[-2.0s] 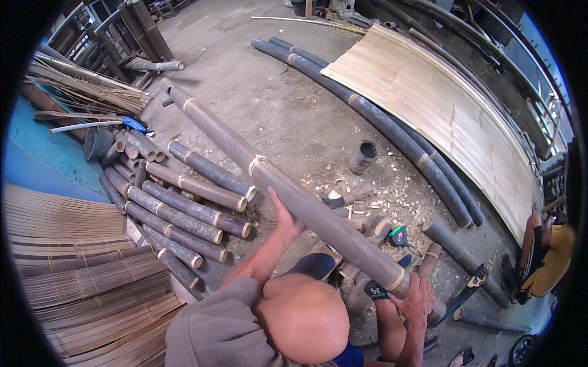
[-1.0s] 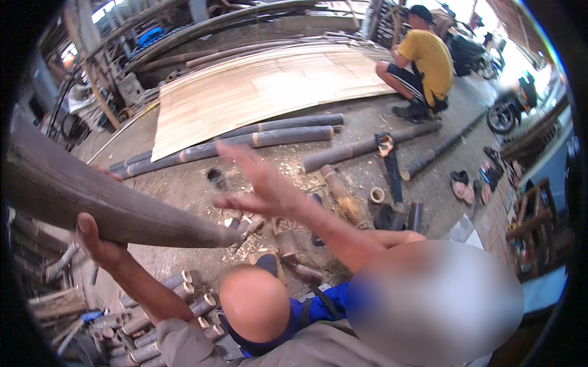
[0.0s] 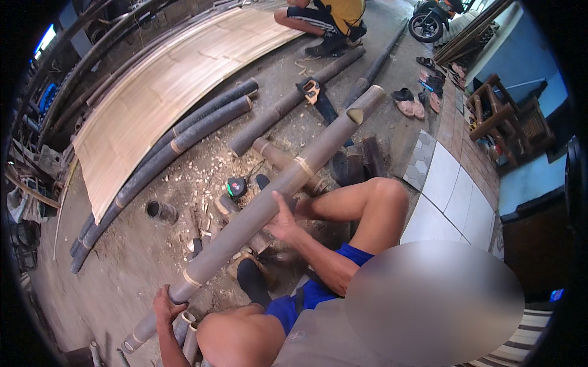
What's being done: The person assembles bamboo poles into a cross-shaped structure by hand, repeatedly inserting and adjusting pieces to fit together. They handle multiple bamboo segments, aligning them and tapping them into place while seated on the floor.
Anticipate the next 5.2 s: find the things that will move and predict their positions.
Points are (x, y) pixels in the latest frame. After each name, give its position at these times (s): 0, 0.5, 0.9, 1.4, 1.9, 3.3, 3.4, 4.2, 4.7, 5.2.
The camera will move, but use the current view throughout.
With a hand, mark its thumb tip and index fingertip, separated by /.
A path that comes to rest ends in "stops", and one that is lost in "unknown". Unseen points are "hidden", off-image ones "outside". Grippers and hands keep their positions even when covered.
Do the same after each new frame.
long brown bamboo pole with a hole: (253, 218) (232, 239) (229, 245) (203, 260) (179, 276) (170, 293) (171, 292) (168, 294) (170, 295) (173, 295)
left hand: (185, 306)/(168, 286) (196, 296)/(179, 277) (220, 274)/(208, 248) (193, 289)/(181, 267) (173, 303)/(161, 285) (213, 270)/(196, 253) (215, 268)/(196, 252) (223, 261)/(205, 240) (228, 259)/(208, 241) (232, 260)/(213, 239)
right hand: (275, 192)/(260, 196) (243, 220)/(241, 225) (265, 208)/(260, 213) (329, 139)/(323, 147) (292, 162)/(289, 169) (265, 213)/(268, 216) (264, 212)/(267, 213) (280, 206)/(259, 187) (275, 206)/(254, 191) (278, 207)/(257, 194)

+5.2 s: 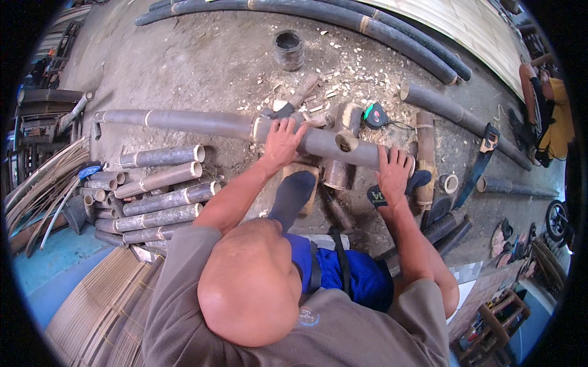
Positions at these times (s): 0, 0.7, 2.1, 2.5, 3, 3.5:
left hand: (296, 156)/(306, 124) (298, 158)/(308, 127) (232, 114)/(236, 121) (244, 113)/(250, 116) (238, 119)/(246, 123) (207, 134)/(231, 117)

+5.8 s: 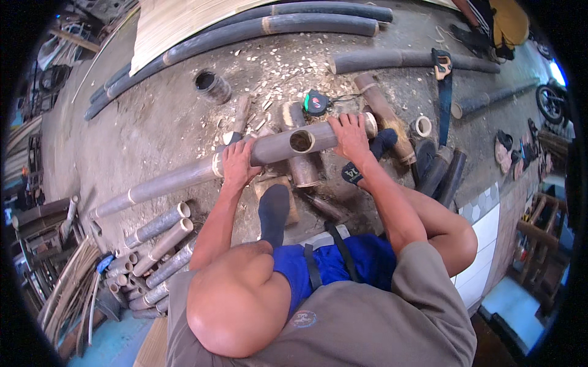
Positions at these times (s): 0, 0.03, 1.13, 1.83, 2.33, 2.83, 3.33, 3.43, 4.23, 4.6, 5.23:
long brown bamboo pole with a hole: (182, 177) (183, 174) (180, 175) (180, 175) (182, 173) (191, 181) (175, 184) (172, 185) (164, 187) (164, 184) (161, 190)
curved knife with wooden handle: (321, 203) (321, 203) (321, 203) (321, 203) (321, 203) (321, 203) (321, 203) (321, 203) (323, 200) (338, 203) (295, 177)
left hand: (259, 169)/(255, 138) (258, 168)/(254, 138) (265, 166)/(253, 137) (258, 169)/(249, 138) (251, 172)/(245, 142) (247, 178)/(239, 146) (242, 177)/(239, 149) (236, 179)/(233, 152) (244, 176)/(236, 146) (247, 172)/(240, 141) (245, 174)/(236, 145)
right hand: (340, 144)/(331, 118) (339, 143)/(331, 117) (340, 145)/(335, 114) (341, 145)/(335, 113) (336, 151)/(325, 114) (319, 155)/(324, 126) (339, 147)/(353, 126) (344, 140)/(357, 123) (318, 208)/(325, 195) (335, 206)/(345, 199) (313, 197)/(314, 171)

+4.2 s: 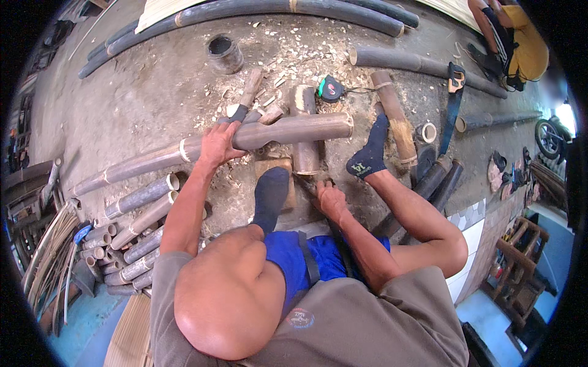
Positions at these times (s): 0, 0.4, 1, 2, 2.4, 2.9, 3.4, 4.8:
curved knife with wooden handle: (321, 191) (335, 195) (306, 165) (263, 132) (264, 142) (278, 138) (311, 132) (410, 129)
left hand: (241, 157)/(237, 124) (245, 153)/(242, 120) (243, 156)/(238, 124) (251, 150)/(236, 115) (274, 155)/(270, 131) (228, 161)/(221, 127) (227, 160)/(222, 129) (218, 161)/(216, 130)
right hand: (312, 198)/(321, 186) (330, 198)/(340, 192) (318, 186)/(320, 160) (282, 130)/(297, 119) (257, 146)/(270, 127) (275, 142)/(281, 133) (304, 134)/(306, 126) (402, 125)/(407, 122)

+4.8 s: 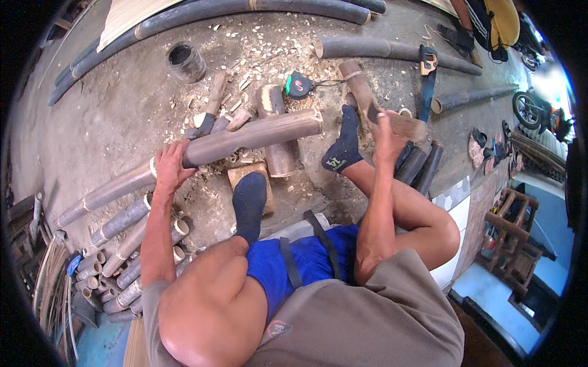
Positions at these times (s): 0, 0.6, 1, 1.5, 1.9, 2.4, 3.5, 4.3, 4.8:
long brown bamboo pole with a hole: (129, 181) (117, 186) stops
curved knife with wooden handle: (388, 120) (350, 149) (342, 186) (343, 178) (332, 179) (310, 154) (300, 154) (313, 179) (316, 178)
left hand: (193, 171)/(187, 140) (214, 166)/(200, 132) (277, 146)/(271, 114) (271, 148)/(267, 117) (280, 137)/(264, 116) (283, 130)/(265, 117) (282, 131)/(263, 117) (269, 150)/(262, 120) (274, 148)/(268, 118)
right hand: (379, 116)/(384, 112) (336, 144)/(349, 129) (333, 185)/(349, 170) (330, 184)/(340, 166) (333, 176)/(334, 162) (301, 146)/(305, 149) (290, 148)/(296, 151) (307, 181)/(316, 163) (309, 178)/(320, 165)

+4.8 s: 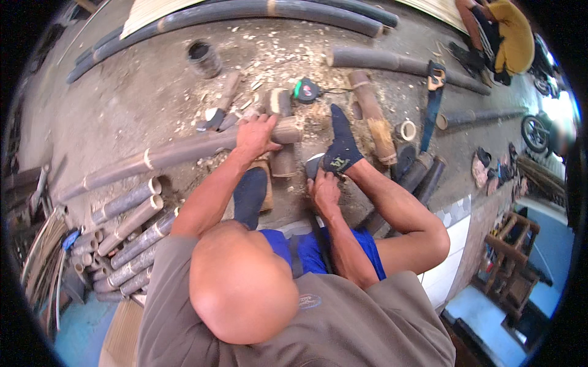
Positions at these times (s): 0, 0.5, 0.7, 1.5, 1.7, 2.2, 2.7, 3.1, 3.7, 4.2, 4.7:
short mottled gray-green bamboo segment: (131, 270) (131, 270) (131, 270) (131, 270) (131, 270) (131, 270) (132, 269) (137, 264) (70, 222) (133, 157) (166, 70)
left hand: (279, 148)/(276, 119) (266, 151)/(258, 120) (250, 168)/(239, 139) (217, 223)/(201, 213) (217, 218)/(202, 210) (214, 226)/(195, 223) (173, 223)/(160, 244) (168, 224)/(164, 247) (130, 230)/(121, 238) (82, 146)/(66, 106) (256, 99)/(240, 84)
right hand: (310, 182)/(322, 170) (289, 147)/(298, 123) (283, 142)/(282, 117) (291, 130)/(286, 105) (296, 128)/(291, 103) (300, 121)/(292, 104) (302, 119)/(298, 107) (300, 125)/(297, 107) (284, 120)/(295, 94) (310, 106)/(315, 46) (266, 123)/(278, 99)

